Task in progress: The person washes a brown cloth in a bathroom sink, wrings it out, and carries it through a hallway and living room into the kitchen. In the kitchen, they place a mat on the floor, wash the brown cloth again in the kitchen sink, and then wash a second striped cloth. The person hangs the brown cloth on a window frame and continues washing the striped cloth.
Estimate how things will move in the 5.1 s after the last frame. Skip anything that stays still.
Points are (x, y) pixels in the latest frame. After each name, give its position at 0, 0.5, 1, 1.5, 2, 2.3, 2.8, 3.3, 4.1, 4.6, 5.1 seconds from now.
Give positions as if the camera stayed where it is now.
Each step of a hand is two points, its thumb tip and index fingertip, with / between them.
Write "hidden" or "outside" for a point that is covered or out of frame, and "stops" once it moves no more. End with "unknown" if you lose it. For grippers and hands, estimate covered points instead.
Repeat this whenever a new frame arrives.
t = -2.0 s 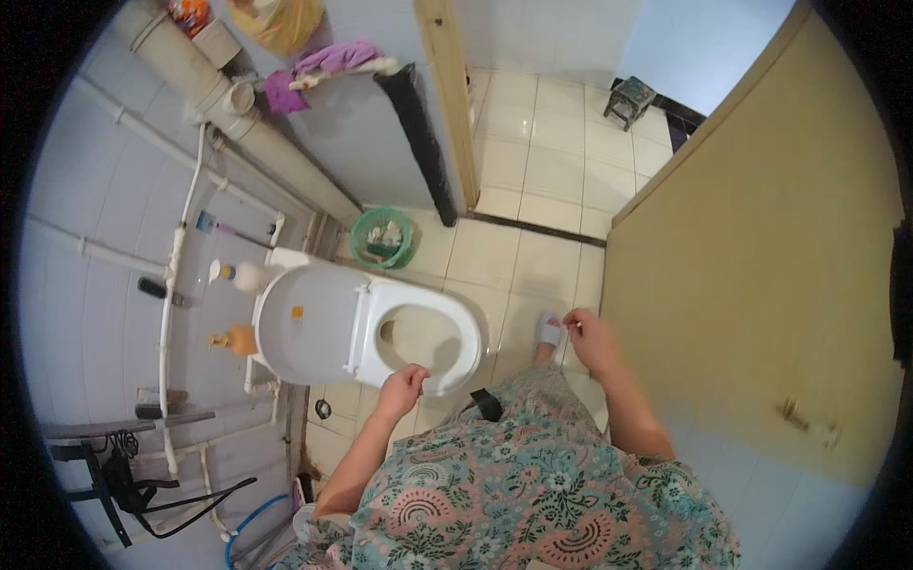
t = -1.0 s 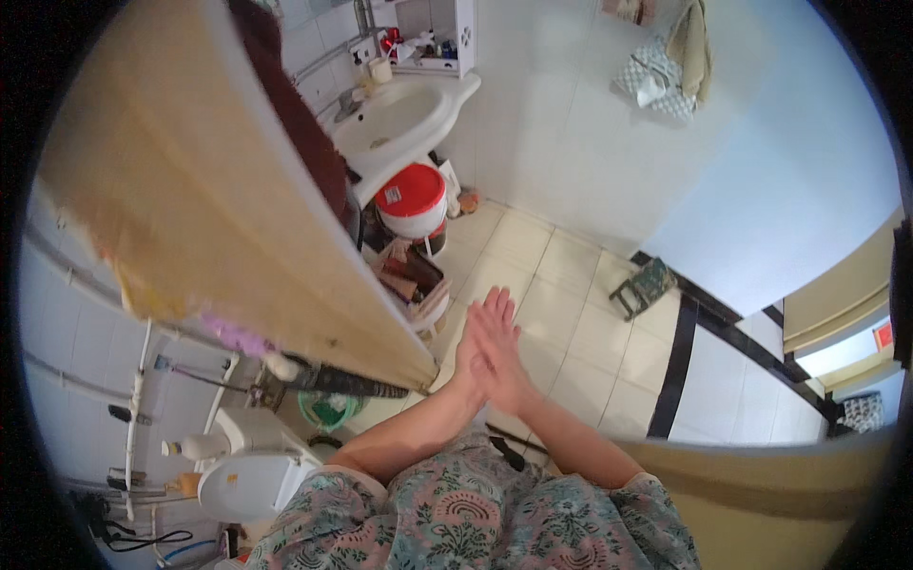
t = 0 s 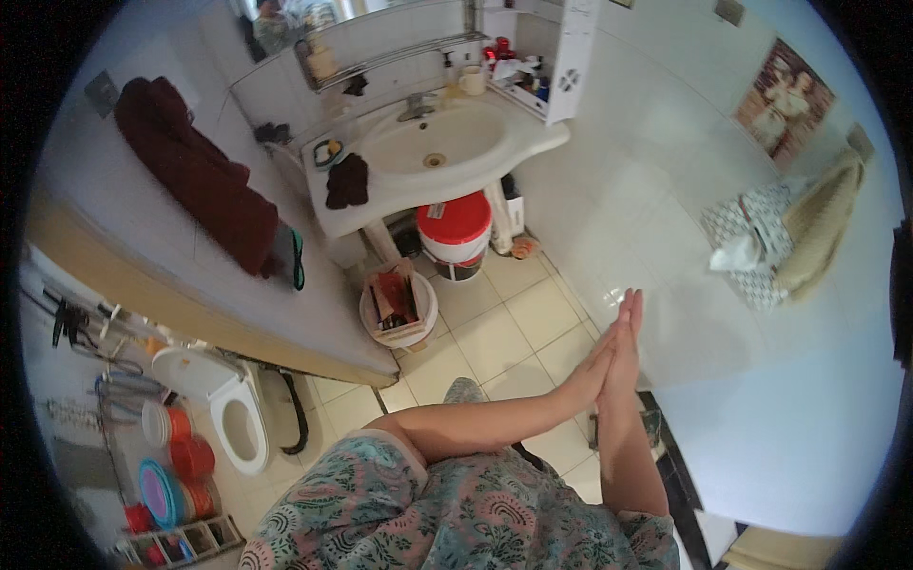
small brown cloth: (347, 181) (347, 181) (379, 169) (450, 168) (458, 147) (448, 128) (443, 148) (445, 158) (432, 123) (437, 137) (449, 158)
left hand: (616, 342)/(618, 314) (385, 187)/(366, 166) (379, 163)/(384, 160) (436, 153)/(447, 152) (416, 113)/(422, 110) (381, 113)/(382, 110) (415, 186)/(415, 178) (418, 172)/(416, 172) (418, 103)/(421, 103) (420, 146)/(434, 146) (428, 160)/(434, 154)
right hand: (624, 312)/(631, 291) (527, 261)/(531, 235) (556, 210)/(553, 205) (605, 208)/(602, 206) (503, 190)/(502, 172) (488, 128)/(481, 110) (439, 97)/(439, 107) (433, 82)/(434, 93) (432, 138)/(424, 154) (433, 141)/(432, 139) (424, 144)/(433, 150)

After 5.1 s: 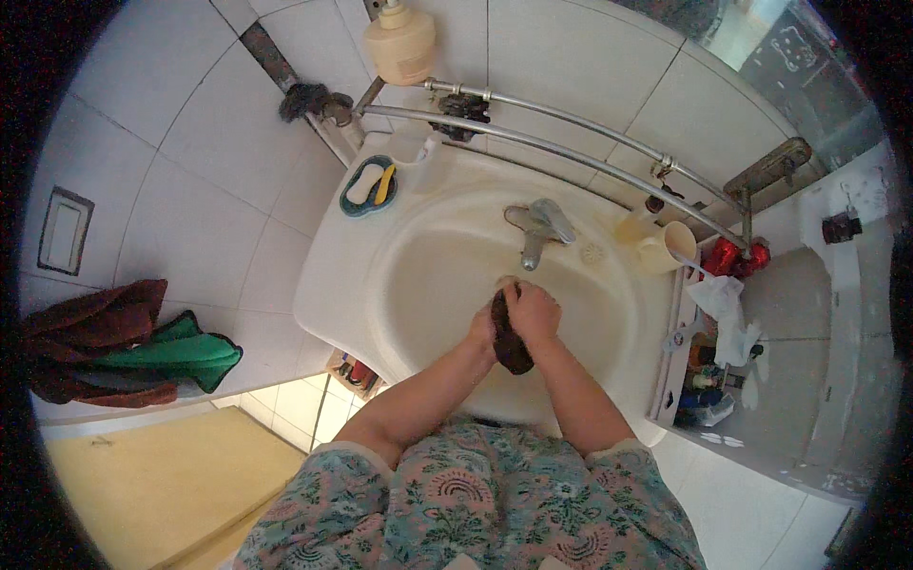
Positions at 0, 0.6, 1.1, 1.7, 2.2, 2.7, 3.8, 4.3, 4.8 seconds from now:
small brown cloth: (509, 336) (509, 303) (510, 303) (513, 310) (505, 330) (503, 307) (495, 300) (500, 311) (501, 333)
left hand: (501, 294)/(517, 292) (518, 326)/(510, 315) (469, 272)/(477, 267) (506, 283)/(519, 285) (500, 304)/(513, 309) (504, 327)/(495, 306) (471, 295)/(461, 282) (497, 301)/(488, 294) (507, 299)/(523, 296)
right hand: (507, 283)/(518, 290) (531, 309)/(550, 297) (550, 293)/(517, 289) (480, 327)/(491, 320) (513, 295)/(526, 294) (528, 319)/(542, 290) (530, 310)/(548, 289) (512, 327)/(514, 313) (500, 291)/(512, 293)

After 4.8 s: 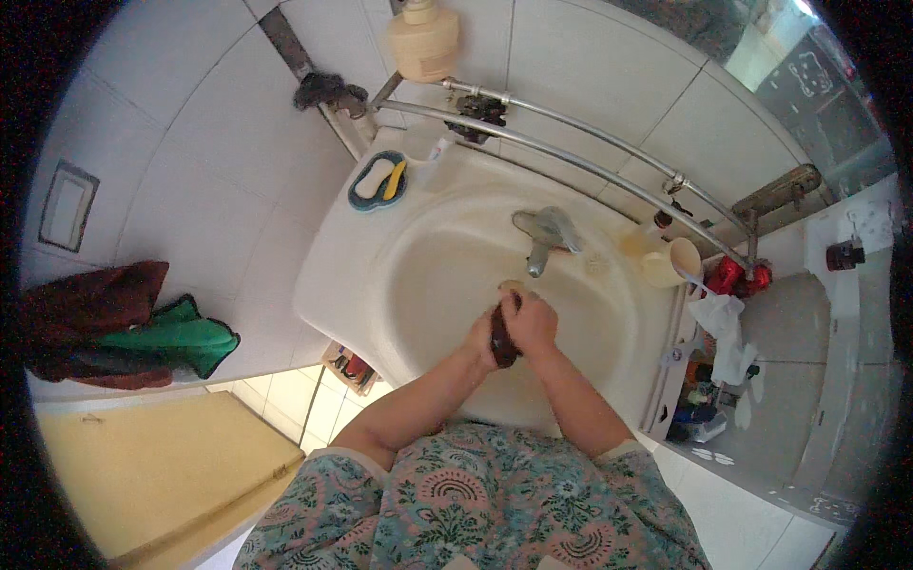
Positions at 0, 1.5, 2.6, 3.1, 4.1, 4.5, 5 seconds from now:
small brown cloth: (502, 336) (522, 311) (518, 318) (527, 316) (556, 307) (535, 334) (518, 333)
left hand: (510, 303)/(525, 301) (489, 314)/(516, 320) (504, 299)/(523, 280) (512, 356)/(503, 277) (562, 320)/(548, 310) (546, 325)/(537, 316) (495, 296)/(505, 293)
right hand: (504, 294)/(516, 297) (531, 300)/(529, 278) (524, 275)/(523, 248) (520, 286)/(518, 280) (548, 281)/(525, 279) (526, 295)/(508, 295) (527, 298)/(509, 303)

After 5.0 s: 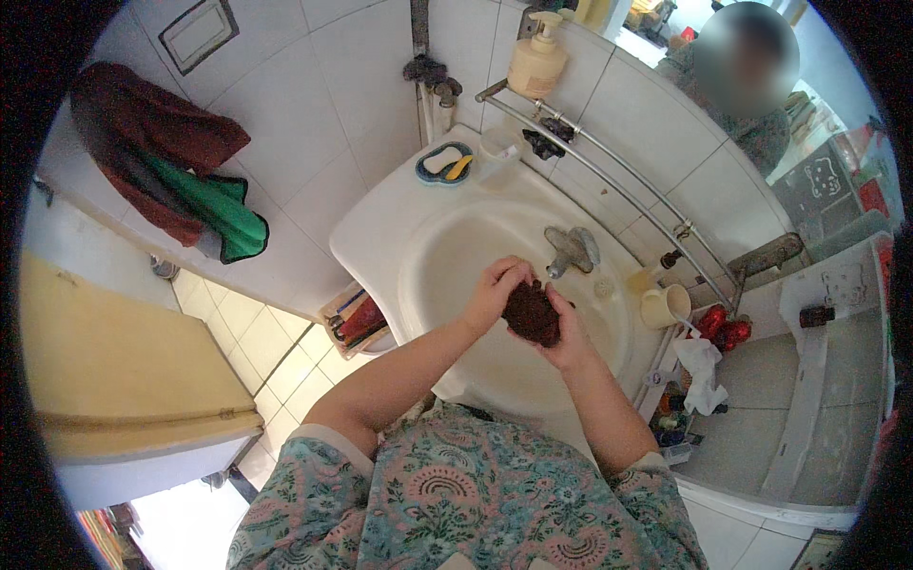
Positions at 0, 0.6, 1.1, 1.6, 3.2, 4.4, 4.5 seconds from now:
small brown cloth: (531, 313) (548, 328) (492, 294) (449, 293) (209, 355) outside outside
left hand: (525, 271)/(531, 275) (561, 319)/(551, 319) (468, 245)/(490, 259) (404, 263)/(429, 263) (173, 352)/(188, 337) outside outside
right hand: (546, 288)/(529, 288) (553, 294)/(535, 299) (567, 280)/(592, 241) (527, 290)/(560, 251) (201, 128)/(195, 88) (185, 546)/(193, 553) (184, 546)/(194, 553)

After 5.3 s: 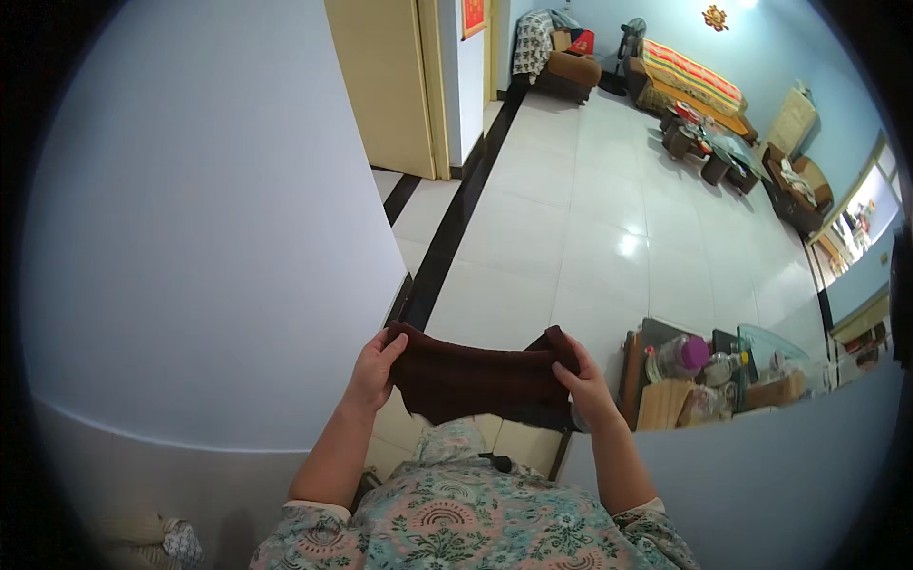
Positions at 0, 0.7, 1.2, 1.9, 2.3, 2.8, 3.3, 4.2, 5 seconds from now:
small brown cloth: (479, 382) (466, 188) (482, 129) (417, 66) (380, 70) (350, 67) (310, 98) (253, 115) (259, 106)
left hand: (408, 336)/(417, 329) (406, 161)/(406, 160) (436, 113)/(432, 112) (417, 66)/(410, 62) (359, 63)/(361, 61) (337, 83)/(332, 83) (321, 94)/(310, 100) (254, 109)/(242, 121) (253, 103)/(248, 116)
right hand: (555, 366)/(556, 335) (544, 189)/(533, 174) (533, 131)/(531, 139) (412, 60)/(403, 68) (387, 61)/(373, 72) (349, 69)/(344, 74) (305, 94)/(298, 102) (234, 113)/(220, 119) (229, 107)/(216, 120)

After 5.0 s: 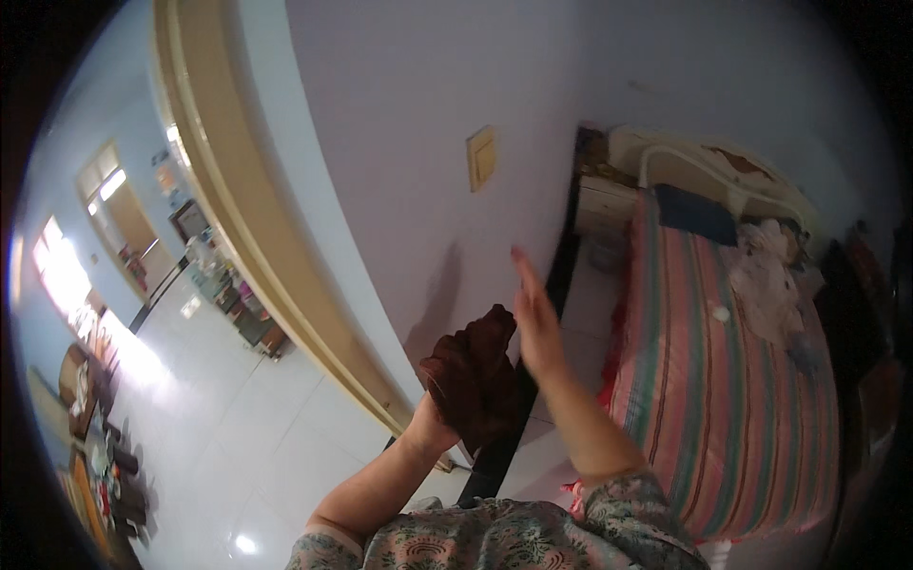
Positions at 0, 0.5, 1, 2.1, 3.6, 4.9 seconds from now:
small brown cloth: (475, 375) (516, 501) outside outside (256, 339) (253, 367)
yellow door with pull handle: hidden hidden hidden hidden outside (215, 394)
left hand: (493, 374)/(497, 347) (524, 493)/(551, 498) outside outside (262, 311)/(270, 325) (266, 348)/(269, 357)
right hand: (514, 291)/(518, 251) (509, 509)/(563, 502) outside unknown

